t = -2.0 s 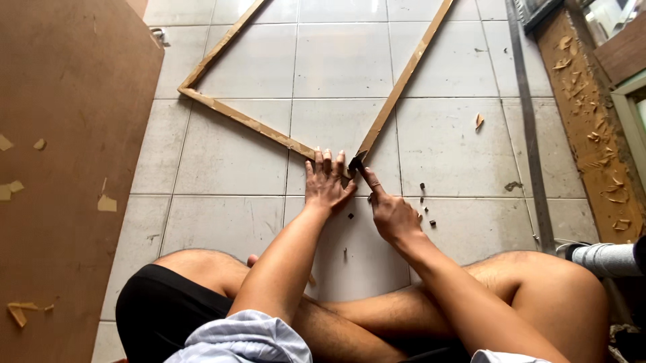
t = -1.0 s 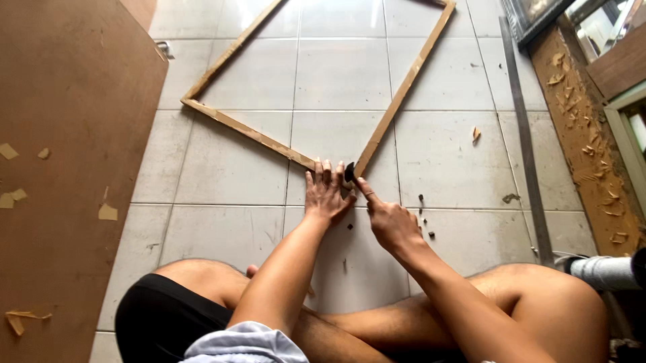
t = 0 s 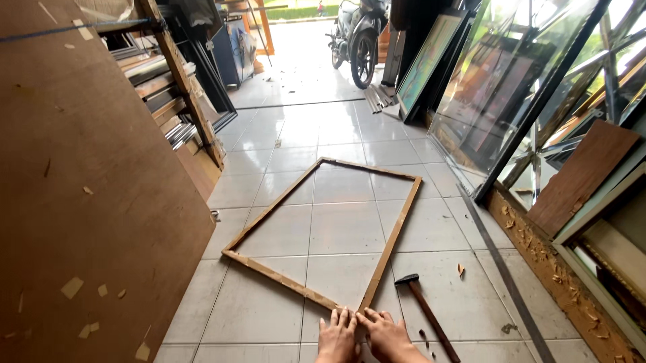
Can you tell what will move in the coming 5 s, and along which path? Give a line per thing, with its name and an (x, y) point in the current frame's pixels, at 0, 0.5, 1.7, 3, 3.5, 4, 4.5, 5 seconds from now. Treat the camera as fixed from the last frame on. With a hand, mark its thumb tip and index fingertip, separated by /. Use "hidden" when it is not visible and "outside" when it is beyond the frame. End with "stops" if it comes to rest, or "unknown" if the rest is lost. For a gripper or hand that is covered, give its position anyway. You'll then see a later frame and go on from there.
small metal corner fastener: hidden hidden (400, 344) (365, 298) (358, 299) hidden hidden hidden
left hand: (359, 348)/(355, 313) (366, 332)/(357, 303) (355, 307)/(348, 321) (357, 312)/(353, 295) (356, 308)/(351, 296) (357, 309)/(349, 298) (365, 318)/(352, 291) (365, 317)/(353, 290)
right hand: (370, 335)/(357, 314) (368, 322)/(360, 302) (398, 336)/(395, 336) (368, 296)/(361, 286) (365, 301)/(358, 291) (365, 307)/(362, 292) (369, 306)/(361, 291) (391, 294)/(385, 284)

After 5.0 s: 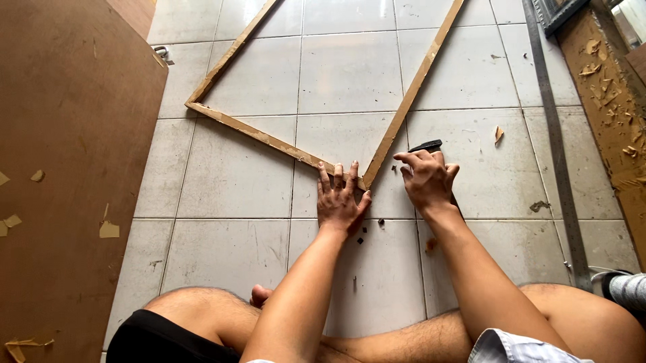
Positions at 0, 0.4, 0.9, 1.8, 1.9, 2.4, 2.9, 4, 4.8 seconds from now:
hammer with wooden handle: (440, 171) (440, 171) (440, 171) (440, 171) (440, 171) (440, 171) (404, 218) (382, 222) (380, 214)
small metal corner fastener: hidden (395, 164) (363, 184) (363, 185) (364, 184) (363, 188) (363, 188) hidden hidden
right hand: (403, 170)/(397, 158) (391, 158)/(396, 153) (366, 186)/(358, 177) (372, 186)/(363, 159) (371, 186)/(364, 160) (420, 176)/(436, 146) (395, 211)/(393, 178) (376, 220)/(368, 191) (378, 213)/(371, 179)

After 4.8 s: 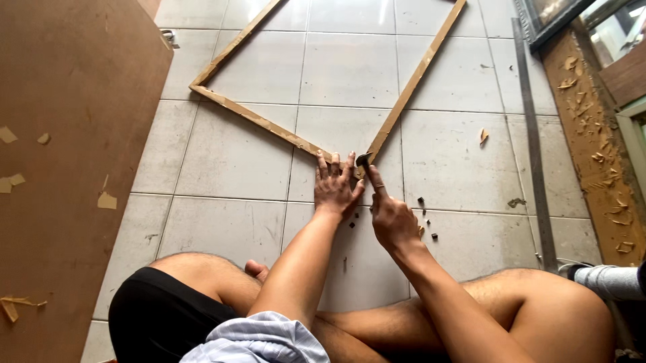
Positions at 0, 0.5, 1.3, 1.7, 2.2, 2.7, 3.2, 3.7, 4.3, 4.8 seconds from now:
rectangular wooden frame: (331, 52) (331, 52) (332, 56) (312, 62) (311, 58) (331, 51) (328, 68) (321, 30) outside (380, 11)
hammer with wooden handle: (380, 190) (378, 194) (484, 186) stops
left hand: (361, 183)/(352, 154) (358, 182)/(350, 153) (345, 182)/(347, 161) (216, 161)/(200, 150) (276, 158)/(267, 145) (292, 158)/(284, 144) (316, 158)/(300, 139) (279, 132)/(268, 132) (310, 93)/(305, 96) (362, 74)/(356, 66)
right hand: (375, 195)/(370, 164) (374, 202)/(364, 171) (437, 182)/(446, 163) (421, 152)/(440, 122) (402, 128)/(412, 116) (364, 143)/(378, 144) (378, 162)/(379, 152) (310, 133)/(326, 117) outside (451, 66)/(443, 63)

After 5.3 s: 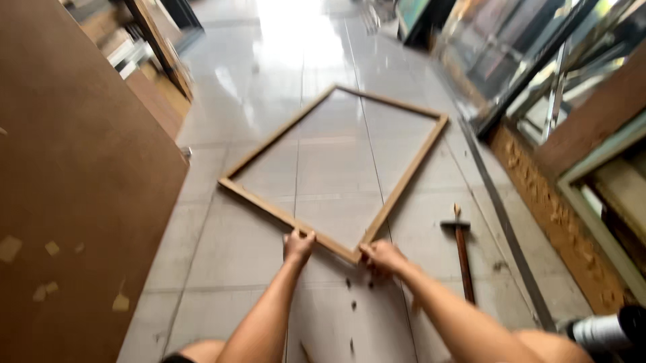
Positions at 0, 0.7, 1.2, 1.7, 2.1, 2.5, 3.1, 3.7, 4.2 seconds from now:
small metal corner fastener: (370, 284) (370, 284) (368, 258) (360, 243) (359, 243) (359, 243) (358, 243) (355, 248) (353, 251)
small metal corner fastener: (353, 305) (353, 305) (353, 305) (353, 305) (353, 305) (352, 298) (369, 285) stops
left hand: (318, 233)/(301, 227) (354, 265)/(344, 239) (352, 262)/(345, 237) (354, 262)/(346, 238) (350, 253)/(350, 251) (342, 270)/(343, 257) (360, 258)/(344, 231) stops
right hand: (359, 245)/(364, 260) (389, 258)/(386, 254) (367, 257)/(367, 251) (361, 242)/(359, 226) (374, 266)/(367, 253) (355, 297)/(356, 295) (358, 241)/(355, 237) (358, 248)/(355, 223) (371, 238)/(373, 215)

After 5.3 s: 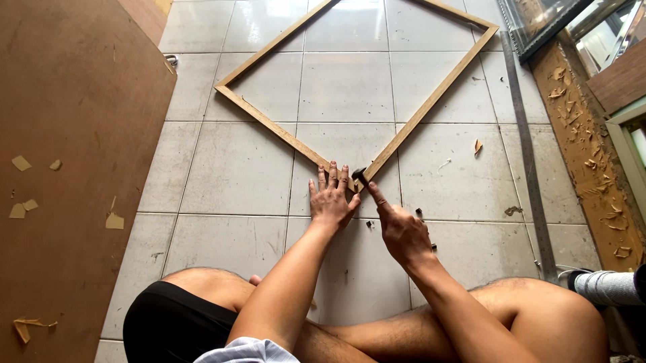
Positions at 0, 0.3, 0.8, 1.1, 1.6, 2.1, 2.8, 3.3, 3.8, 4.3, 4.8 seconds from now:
hammer with wooden handle: (384, 206) (383, 202) (386, 207) (382, 208) (381, 208) (406, 195) (460, 196) stops
thin metal nail: (346, 274) (346, 274) (346, 274) (346, 274) (346, 274) (346, 274) (346, 274) (346, 274) (379, 195) (368, 184) (404, 178)
left hand: (357, 195)/(345, 166) (357, 196)/(346, 167) (358, 195)/(346, 166) (356, 197)/(346, 168) (355, 197)/(346, 168) (359, 196)/(349, 167) (349, 177)/(336, 200) (341, 196)/(338, 195) (342, 194)/(344, 177) (364, 203)/(352, 181) (361, 204)/(351, 178)
right hand: (380, 209)/(371, 185) (380, 204)/(371, 178) (381, 212)/(372, 185) (379, 212)/(367, 188) (380, 213)/(365, 188) (404, 199)/(397, 173) (373, 219)/(372, 217) (349, 279)/(342, 263) (376, 194)/(379, 186) (374, 186)/(367, 179) (409, 182)/(404, 174)

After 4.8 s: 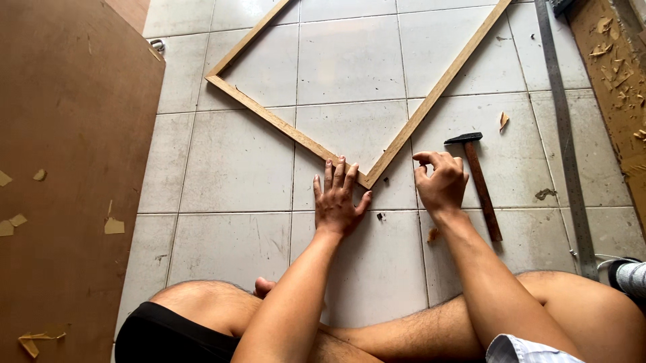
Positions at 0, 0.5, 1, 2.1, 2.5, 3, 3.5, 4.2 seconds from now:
rectangular wooden frame: (359, 52) (350, 46) (338, 38) (328, 57) (356, 48) (365, 43) stops
thin metal nail: (417, 163) (390, 175) (457, 162) (435, 160) (404, 165) (408, 156) (394, 158) (380, 162)
left hand: (369, 195)/(357, 167) (344, 174)/(333, 151) (294, 158)/(278, 146) (331, 134)/(322, 121) (346, 175)/(339, 150) (404, 213)/(404, 178) (389, 202)/(388, 174) (384, 201)/(381, 179)
right hand: (423, 168)/(416, 159) (390, 179)/(388, 172) (460, 172)/(458, 160) (435, 154)/(440, 157) (404, 169)/(407, 159) (409, 159)/(407, 150) (396, 159)/(393, 154) (380, 164)/(378, 160)

